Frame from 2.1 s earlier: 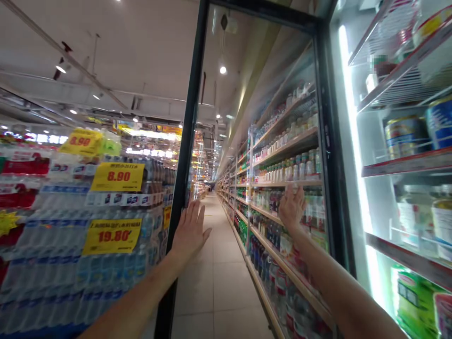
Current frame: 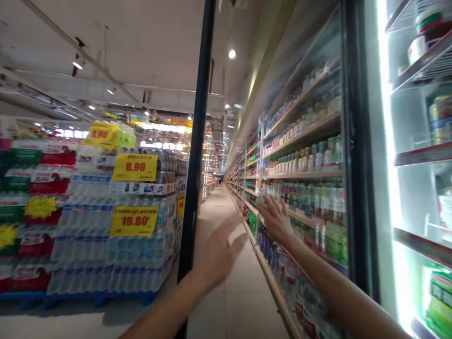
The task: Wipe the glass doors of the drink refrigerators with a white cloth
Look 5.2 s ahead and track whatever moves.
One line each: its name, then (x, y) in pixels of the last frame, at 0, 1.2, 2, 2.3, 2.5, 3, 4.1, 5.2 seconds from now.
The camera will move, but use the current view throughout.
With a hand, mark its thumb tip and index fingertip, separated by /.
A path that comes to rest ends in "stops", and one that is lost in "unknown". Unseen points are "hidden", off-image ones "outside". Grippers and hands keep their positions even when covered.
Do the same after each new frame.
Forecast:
white cloth: (262, 202) (219, 181) (248, 187) (239, 220) (258, 201) (256, 227) (299, 214) (325, 233)
left hand: (244, 233)/(246, 219) (233, 255)/(243, 242) (212, 241)/(216, 220) (217, 239)/(218, 217) (217, 241)/(218, 218) (221, 244)/(223, 222) (221, 247)/(226, 223) (229, 260)/(230, 237)
right hand: (263, 213)/(254, 204) (221, 201)/(211, 190) (246, 207)/(239, 196) (248, 221)/(237, 215) (260, 217)/(250, 206) (265, 231)/(253, 224) (298, 226)/(295, 211) (313, 246)/(319, 231)

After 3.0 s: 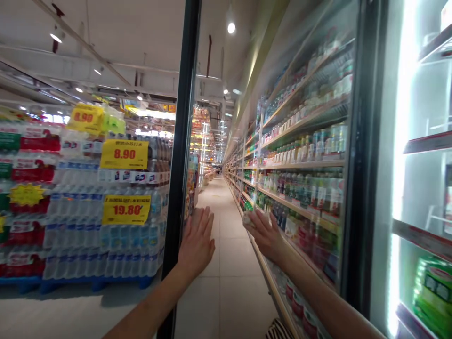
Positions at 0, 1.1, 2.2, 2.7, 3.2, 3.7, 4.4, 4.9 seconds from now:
white cloth: (249, 219) (296, 206) (322, 226) (264, 239) (303, 232) (334, 251) (285, 251) (314, 257)
left hand: (210, 237)/(213, 213) (210, 239)/(216, 215) (219, 253)/(220, 229) (220, 273)/(225, 248) (241, 279)/(248, 254) (242, 282)/(249, 258) (238, 291)/(247, 265) (230, 296)/(238, 268)
right hand: (258, 223)/(246, 216) (294, 219)/(292, 203) (309, 239)/(315, 224) (272, 251)/(265, 235) (298, 247)/(296, 230) (320, 259)/(325, 243) (288, 269)/(281, 250) (301, 271)/(303, 251)

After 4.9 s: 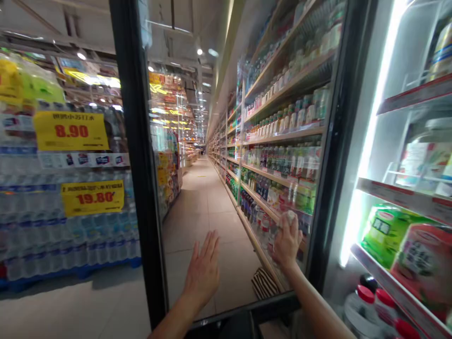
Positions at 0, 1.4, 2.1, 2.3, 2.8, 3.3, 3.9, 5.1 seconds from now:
white cloth: (289, 218) (186, 243) (163, 197) (219, 151) (233, 167) (286, 138) (270, 123) (280, 139)
left hand: (215, 263)/(221, 239) (165, 280)/(171, 248) (158, 238)/(156, 210) (172, 216)/(171, 188) (187, 192)/(184, 169) (209, 166)/(202, 143) (195, 156)/(192, 134) (194, 166)/(191, 142)
right hand: (278, 231)/(280, 214) (192, 247)/(182, 242) (177, 199)/(160, 193) (217, 174)/(209, 159) (241, 174)/(230, 165) (280, 152)/(280, 137) (270, 139)/(265, 121) (277, 153)/(274, 139)

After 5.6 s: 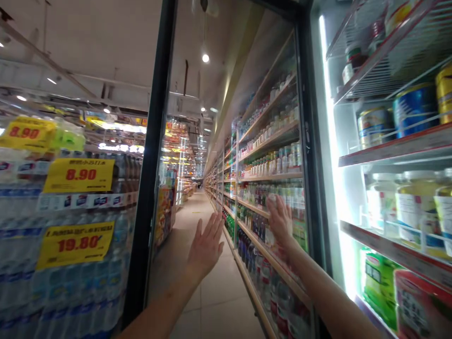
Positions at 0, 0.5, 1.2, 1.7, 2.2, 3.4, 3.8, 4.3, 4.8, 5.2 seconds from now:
white cloth: (273, 202) (253, 223) (299, 224) (299, 237) (289, 249) (252, 288) (245, 264) (248, 249) (232, 253) (206, 262)
left hand: (224, 239)/(224, 219) (230, 251)/(232, 232) (233, 268)/(240, 249) (230, 271)/(239, 251) (227, 293)/(233, 268) outside/(215, 312) outside/(187, 314) outside/(194, 310) outside/(186, 317) outside/(174, 316)
right hand: (272, 213)/(266, 202) (260, 233)/(249, 225) (293, 235)/(290, 218) (293, 247)/(293, 231) (285, 265)/(283, 246) (251, 312)/(245, 287) (245, 289)/(238, 271) (245, 270)/(240, 252) (232, 273)/(224, 260) (210, 284)/(199, 273)

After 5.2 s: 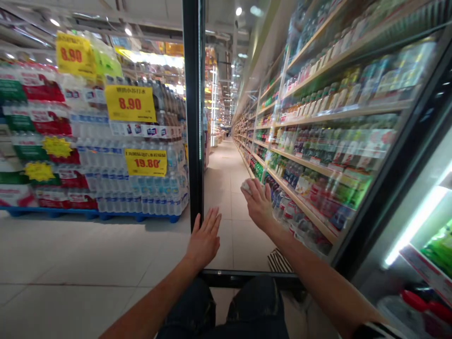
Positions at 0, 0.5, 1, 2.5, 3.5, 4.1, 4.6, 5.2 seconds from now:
white cloth: (247, 187) (217, 209) (206, 198) (241, 161) (309, 157) (283, 168) (310, 167) (338, 165)
left hand: (218, 235)/(221, 216) (207, 233)/(207, 212) (198, 218)/(197, 196) (221, 178)/(223, 156) (236, 182)/(232, 160) stops
right hand: (250, 203)/(240, 193) (221, 220)/(212, 213) (210, 204)/(200, 200) (250, 167)/(238, 157) (297, 171)/(298, 154) (288, 179)/(281, 165) (307, 179)/(304, 165) (329, 177)/(333, 160)

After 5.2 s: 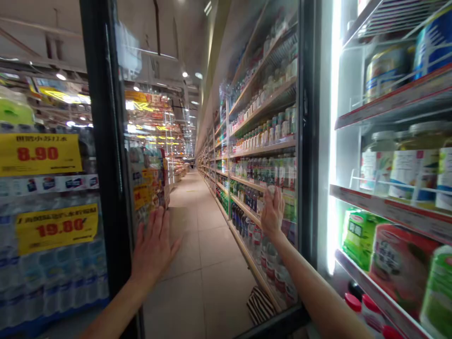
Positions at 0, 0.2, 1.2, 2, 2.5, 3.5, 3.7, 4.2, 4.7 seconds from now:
white cloth: (271, 192) (278, 189) (290, 159) (266, 148) (208, 164) (153, 128) (147, 145) (190, 126) (245, 134)
right hand: (268, 203)/(267, 189) (274, 200)/(273, 186) (283, 164)/(286, 153) (257, 158)/(257, 143) (213, 175)/(201, 165) (157, 151)/(139, 136) (160, 158)/(139, 148) (191, 143)/(176, 130) (247, 145)/(238, 134)

